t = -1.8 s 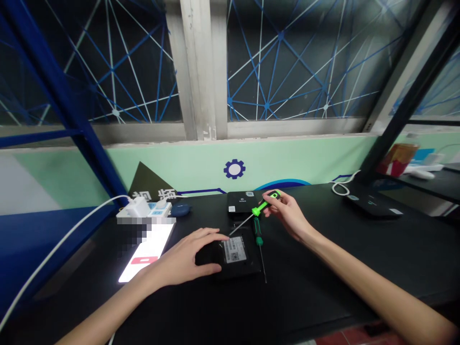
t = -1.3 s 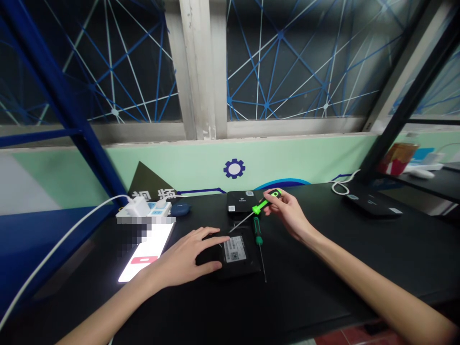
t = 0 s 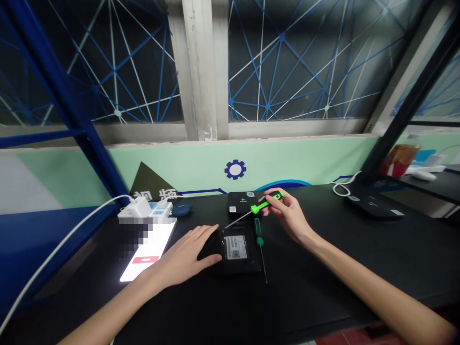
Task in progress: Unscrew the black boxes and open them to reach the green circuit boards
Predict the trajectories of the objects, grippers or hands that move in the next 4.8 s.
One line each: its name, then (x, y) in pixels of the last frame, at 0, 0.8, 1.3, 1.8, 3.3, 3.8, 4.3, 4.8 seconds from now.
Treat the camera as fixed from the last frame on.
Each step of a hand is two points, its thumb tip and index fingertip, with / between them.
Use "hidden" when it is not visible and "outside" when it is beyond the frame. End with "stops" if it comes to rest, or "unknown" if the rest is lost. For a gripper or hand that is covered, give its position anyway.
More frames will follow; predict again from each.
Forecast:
lime green and black screwdriver: (259, 207) (257, 209) (257, 209) (259, 207) (257, 210) (261, 209) (265, 207) (270, 205)
left hand: (218, 256)/(218, 226) (219, 256)/(220, 225) (219, 256)/(220, 229) (217, 253)/(226, 236) stops
right hand: (268, 197)/(267, 195) (266, 200)/(264, 197) (266, 201)/(265, 198) (266, 198)/(265, 196) (266, 201)/(264, 198) (267, 197)/(267, 197) (270, 194)/(271, 194) (277, 192)/(276, 191)

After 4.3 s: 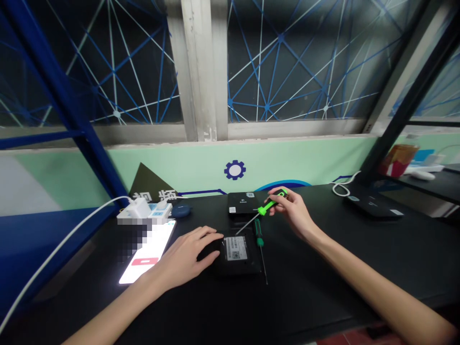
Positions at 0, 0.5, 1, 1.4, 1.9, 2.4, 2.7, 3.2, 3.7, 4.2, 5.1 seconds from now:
lime green and black screwdriver: (265, 208) (270, 205) (275, 205) (275, 206) (274, 205) (260, 211) (257, 213) (259, 214) (265, 211) (266, 215) (269, 218)
left hand: (217, 251)/(224, 237) (216, 251)/(224, 237) (216, 251)/(224, 238) (216, 251)/(224, 237) (216, 251)/(223, 234) (220, 261)/(221, 228) (221, 265)/(221, 227) (221, 266)/(220, 229) (219, 264)/(222, 229) (217, 261)/(219, 227) (218, 260)/(219, 227)
right hand: (270, 194)/(271, 194) (276, 193)/(276, 191) (282, 193)/(282, 189) (283, 195)/(282, 191) (281, 193)/(282, 191) (268, 201)/(268, 198) (265, 204)/(266, 201) (268, 204)/(267, 200) (274, 201)/(273, 198) (275, 204)/(273, 200) (278, 204)/(277, 202)

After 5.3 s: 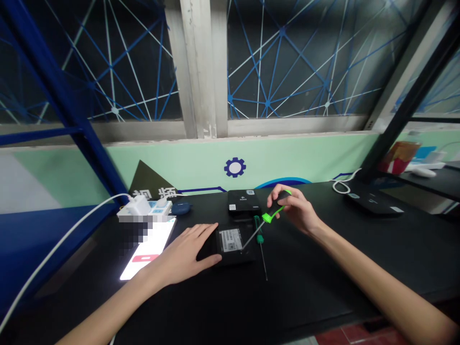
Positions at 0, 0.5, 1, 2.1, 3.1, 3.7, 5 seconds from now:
lime green and black screwdriver: (270, 216) (270, 214) (270, 212) (263, 208) (260, 207) (243, 205) (241, 207)
black box with white label: (233, 244) (232, 244) (232, 244) (234, 253) stops
left hand: (219, 256)/(219, 224) (218, 253)/(219, 223) (218, 250)/(214, 225) (215, 242)/(219, 235) (217, 242)/(221, 230) stops
right hand: (279, 202)/(277, 199) (278, 201)/(277, 198) (278, 200)/(277, 197) (272, 195)/(273, 195) (263, 190)/(266, 193) (239, 197)/(238, 194) (234, 225)/(239, 227)

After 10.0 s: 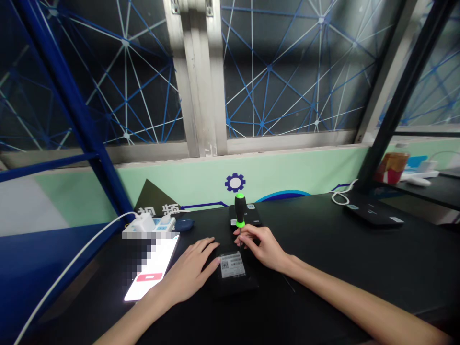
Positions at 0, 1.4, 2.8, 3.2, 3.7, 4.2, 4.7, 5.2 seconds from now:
right hand: (241, 236)/(235, 237) (240, 237)/(238, 237) (243, 234)/(244, 235) (243, 232)/(244, 234) (241, 234)/(245, 237) (240, 235)/(245, 236) (243, 233)/(241, 237) (243, 232)/(238, 233)

